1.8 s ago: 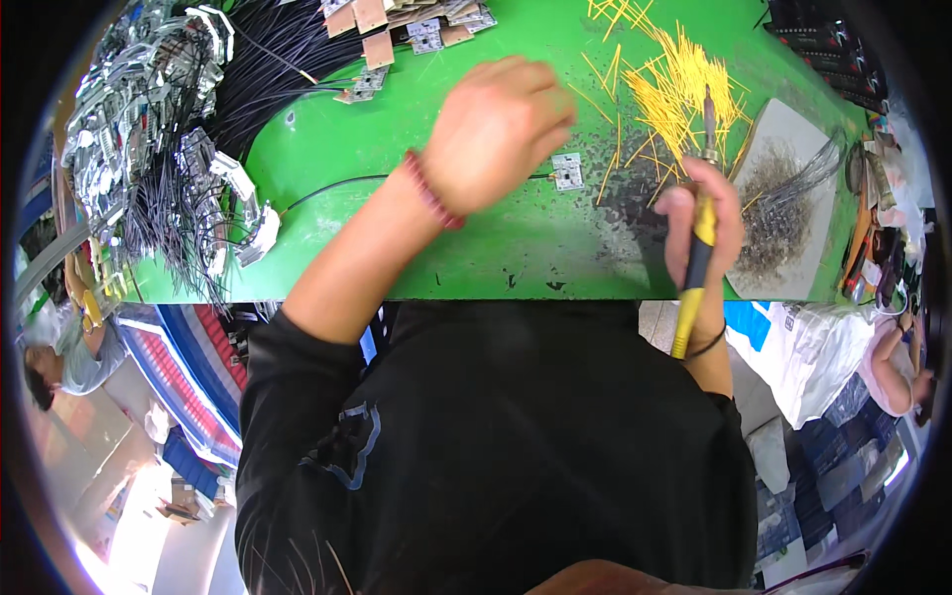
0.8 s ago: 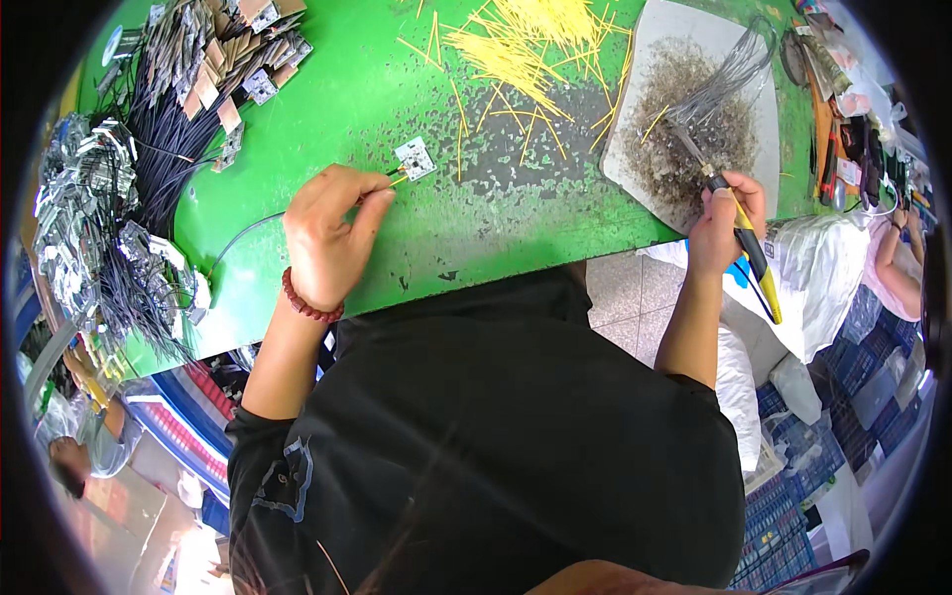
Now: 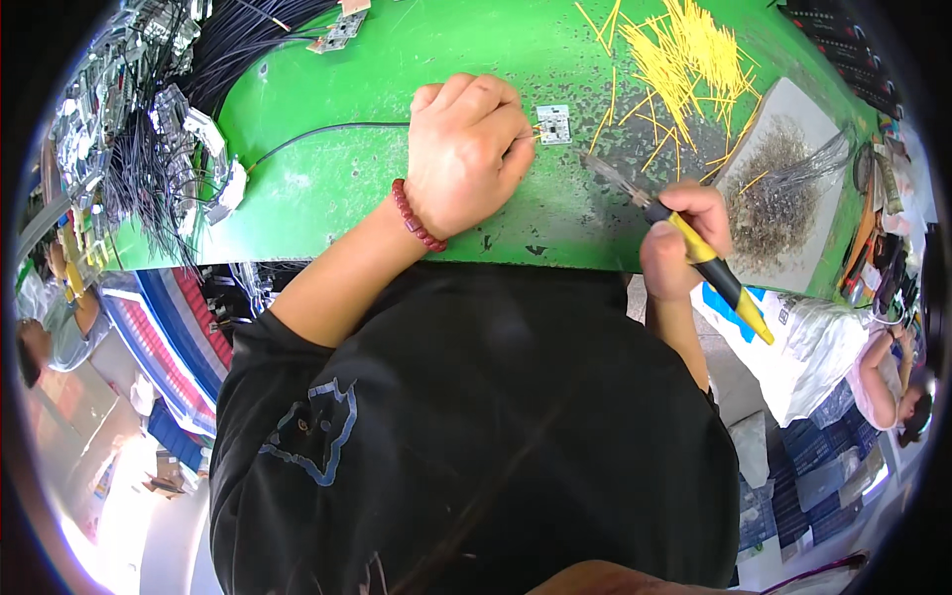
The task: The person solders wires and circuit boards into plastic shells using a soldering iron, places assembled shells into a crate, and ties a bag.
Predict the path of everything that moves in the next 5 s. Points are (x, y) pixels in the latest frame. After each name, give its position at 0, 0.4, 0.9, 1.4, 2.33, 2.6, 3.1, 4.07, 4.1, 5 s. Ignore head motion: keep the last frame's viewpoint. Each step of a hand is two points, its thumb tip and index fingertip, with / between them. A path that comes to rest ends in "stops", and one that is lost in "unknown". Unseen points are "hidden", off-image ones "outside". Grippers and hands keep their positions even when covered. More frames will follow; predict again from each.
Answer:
yellow and black soldering iron: (687, 241) (663, 227) (702, 260) (786, 325) (784, 330) (788, 326) (786, 334) (781, 344) stops
short yellow wire: (531, 135) (538, 137) (535, 138) (510, 139) stops
short yellow wire: (754, 181) (754, 181) (754, 181) (754, 181) hidden hidden hidden hidden hidden (773, 176)
left hand: (521, 134)/(517, 137) (519, 138)/(517, 140) (521, 137)/(517, 142) (702, 194)/(702, 182) (760, 165)/(744, 155) (747, 181)/(740, 170) (761, 180)/(755, 168) (738, 175)/(738, 169) (738, 174)/(739, 169) (756, 158)/(743, 152)
right hand: (656, 223)/(671, 198) (622, 203)/(640, 183) (677, 247)/(691, 217) (781, 307)/(793, 297) (787, 308)/(797, 302) (791, 306)/(802, 301) (788, 310)/(799, 305) stops

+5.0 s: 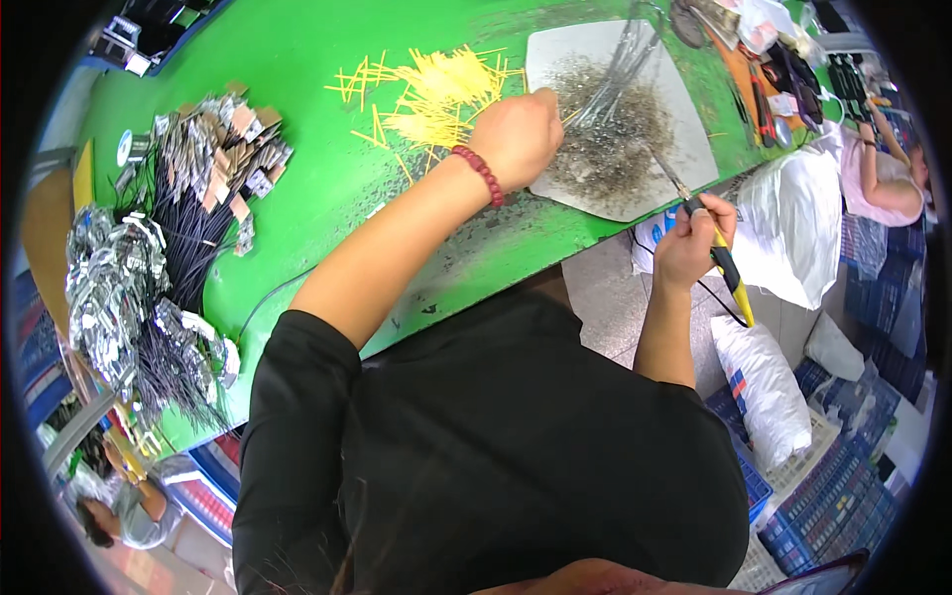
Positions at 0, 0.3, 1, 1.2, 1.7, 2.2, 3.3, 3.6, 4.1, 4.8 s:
yellow and black soldering iron: (710, 235) (648, 211) (492, 235) (508, 227) (502, 235) (510, 227) (770, 55) (743, 52) (772, 57) (772, 57)
short yellow wire: (570, 118) (492, 193) (383, 257) (374, 240) (373, 236) (372, 234) hidden hidden hidden hidden
white charging cable: hidden hidden hidden hidden hidden hidden (858, 116) (858, 116) (858, 116) (826, 111)
left hand: (550, 118)/(540, 123) (481, 208)/(478, 199) (393, 258)/(388, 260) (380, 240)/(375, 246) (383, 239)/(377, 245) (383, 237)/(377, 242) (351, 242)/(344, 236) (395, 217)/(391, 209) (513, 201)/(519, 188) (489, 141)/(495, 128)
right hand: (699, 209)/(704, 198) (625, 189)/(629, 160) (445, 226)/(440, 188) (467, 219)/(455, 187) (465, 231)/(472, 214) (475, 221)/(476, 208) (746, 28)/(745, 35) (711, 12)/(705, 24) (833, 141)/(831, 137) (819, 97)/(823, 103)

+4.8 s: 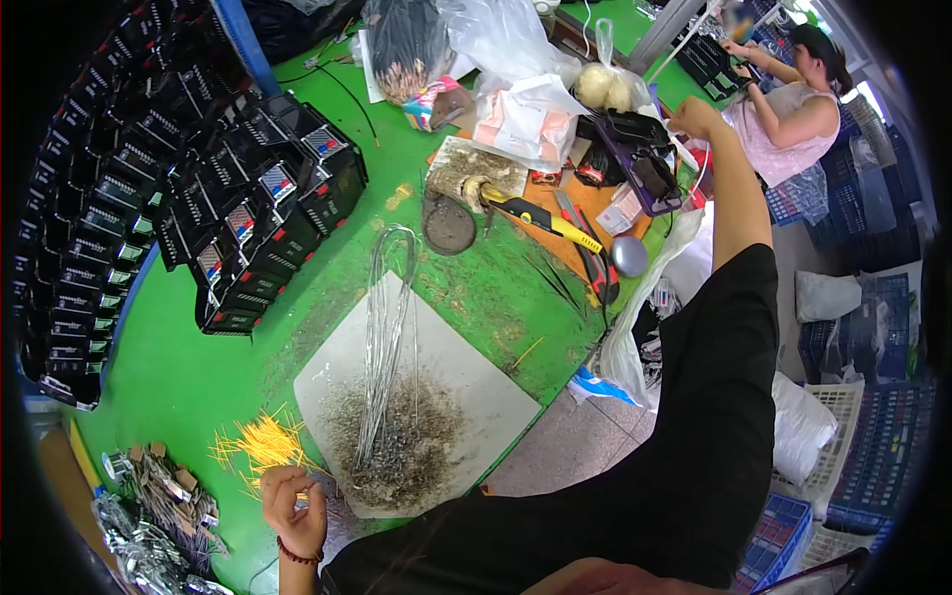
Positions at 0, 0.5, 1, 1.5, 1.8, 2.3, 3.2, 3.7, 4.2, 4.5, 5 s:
white charging cable: (684, 149) (694, 128) (710, 159) (705, 162) (700, 152) (721, 163) (764, 205) (808, 388) (750, 420) (821, 357) (760, 209)
purple smartphone: (637, 161) (637, 161) (637, 161) (637, 161) (637, 161) (637, 161) (637, 161) (637, 161) (637, 161) (637, 161) (662, 189)
left hand: (314, 489)/(309, 487) (311, 492)/(306, 492) (310, 506)/(305, 505) (322, 504)/(320, 505) (321, 500)/(317, 501) (353, 493)/(350, 493) (743, 229)/(742, 227) (739, 357)/(722, 350) (682, 461)/(662, 455) (668, 397)/(659, 389) (649, 211)/(646, 208)
right hand: (673, 125)/(682, 126) (650, 157)/(670, 156) (670, 214)/(671, 221) (663, 259)/(655, 253) (675, 204)/(678, 199) (713, 198)/(710, 198) (736, 224)/(717, 195) (834, 260)/(818, 252) (814, 315)/(800, 317) (727, 369)/(736, 323) (698, 259)/(689, 246)

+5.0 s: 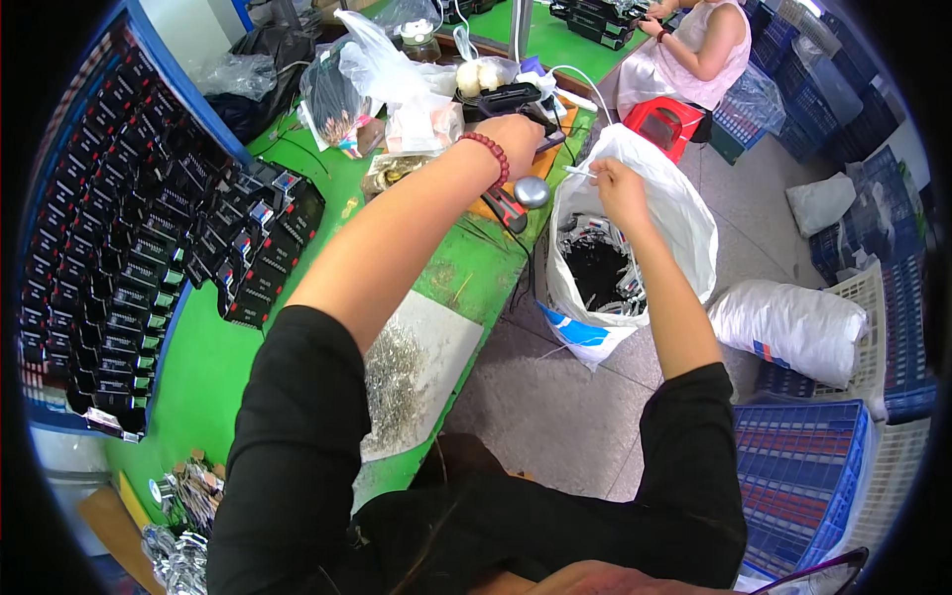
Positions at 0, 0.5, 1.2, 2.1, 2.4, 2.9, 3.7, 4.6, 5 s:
left hand: (523, 147)/(526, 147) (523, 131)/(539, 113) (544, 137)/(552, 132) (529, 143)/(554, 132) (532, 146)/(554, 135) (519, 120)/(558, 89) (288, 585)/(281, 583) (318, 551)/(308, 548) (292, 558)/(283, 555)
right hand: (599, 172)/(589, 166) (569, 154)/(572, 157) (560, 156)/(565, 166) (553, 152)/(560, 158) (552, 151)/(560, 156) (571, 166)/(582, 162) (393, 406)/(390, 402) (327, 510)/(313, 505) (364, 367)/(357, 350)

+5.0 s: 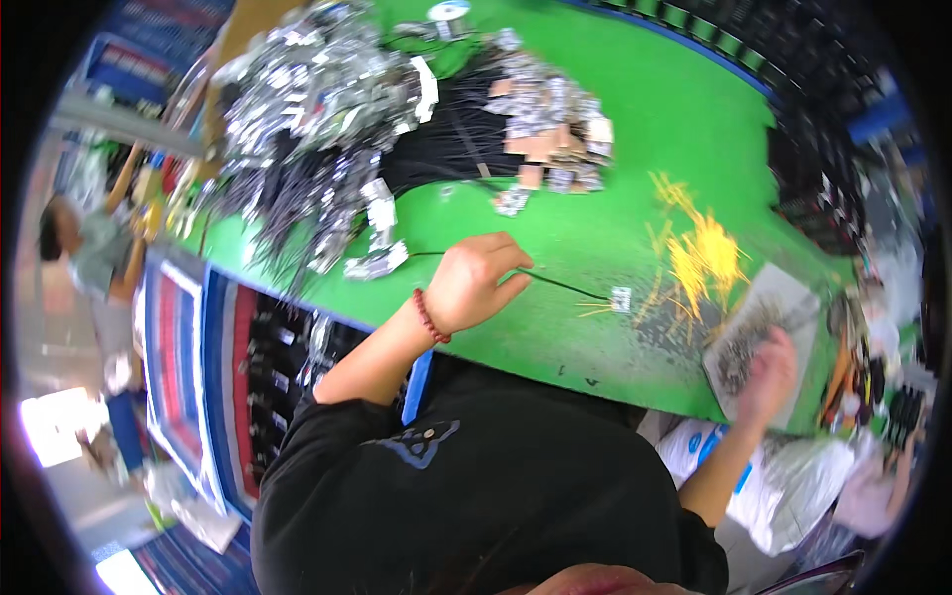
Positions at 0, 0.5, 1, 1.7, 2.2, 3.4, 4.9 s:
bunch of silver metal pieces with black wires: (378, 262) (385, 262) (346, 238) (535, 340) (654, 192) (592, 132) (444, 216)
left hand: (520, 281)/(522, 267) (383, 261)/(371, 251) (353, 258)/(350, 224) (494, 383)/(522, 371) (626, 215)/(613, 207) (586, 133)/(580, 124) (601, 316)/(601, 311)
right hand: (776, 350)/(779, 334) (818, 338)/(813, 327) (742, 313)/(737, 304) (602, 350)/(595, 322) (617, 265)/(623, 248) (690, 242)/(702, 241) (654, 308)/(651, 300)

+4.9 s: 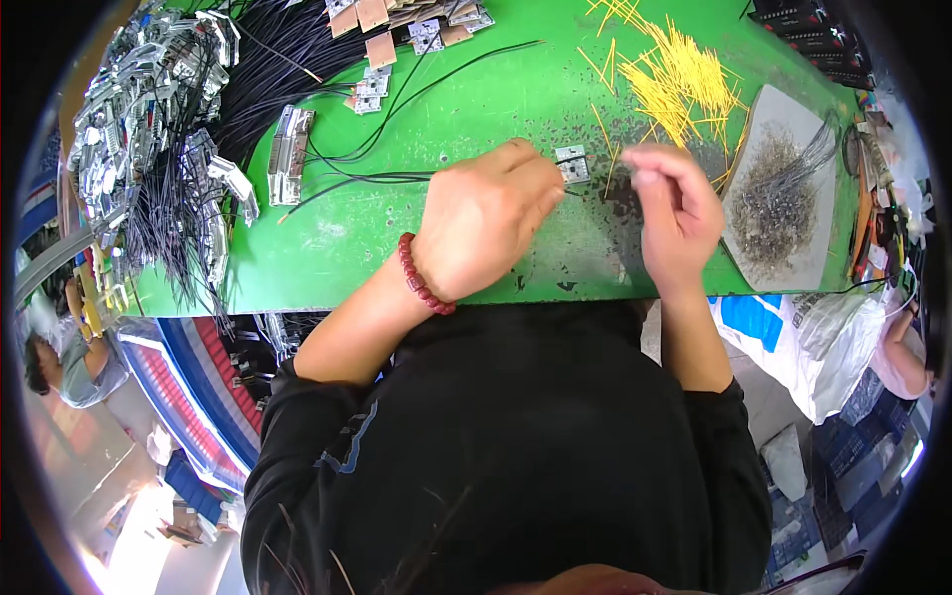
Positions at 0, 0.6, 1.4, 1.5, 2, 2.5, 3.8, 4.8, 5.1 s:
yellow and black soldering iron: (908, 240) (908, 240) (908, 240) (908, 240) (908, 240) (909, 247) (820, 275) (655, 235) (652, 231)
left hand: (551, 197)/(549, 190) (553, 201)/(548, 197) (559, 198)/(554, 192) (561, 193)/(560, 186) (530, 180)/(538, 174) (520, 178)/(522, 175) (525, 179)/(526, 178) (547, 175)/(540, 173) (549, 177)/(550, 174)
right hand: (628, 168)/(621, 156) (577, 199)/(580, 191) (599, 204)/(598, 187) (638, 203)/(640, 188) (881, 244)/(881, 241) (897, 203)/(888, 204) (798, 265)/(800, 257) (682, 230)/(685, 206) (678, 230)/(684, 208)

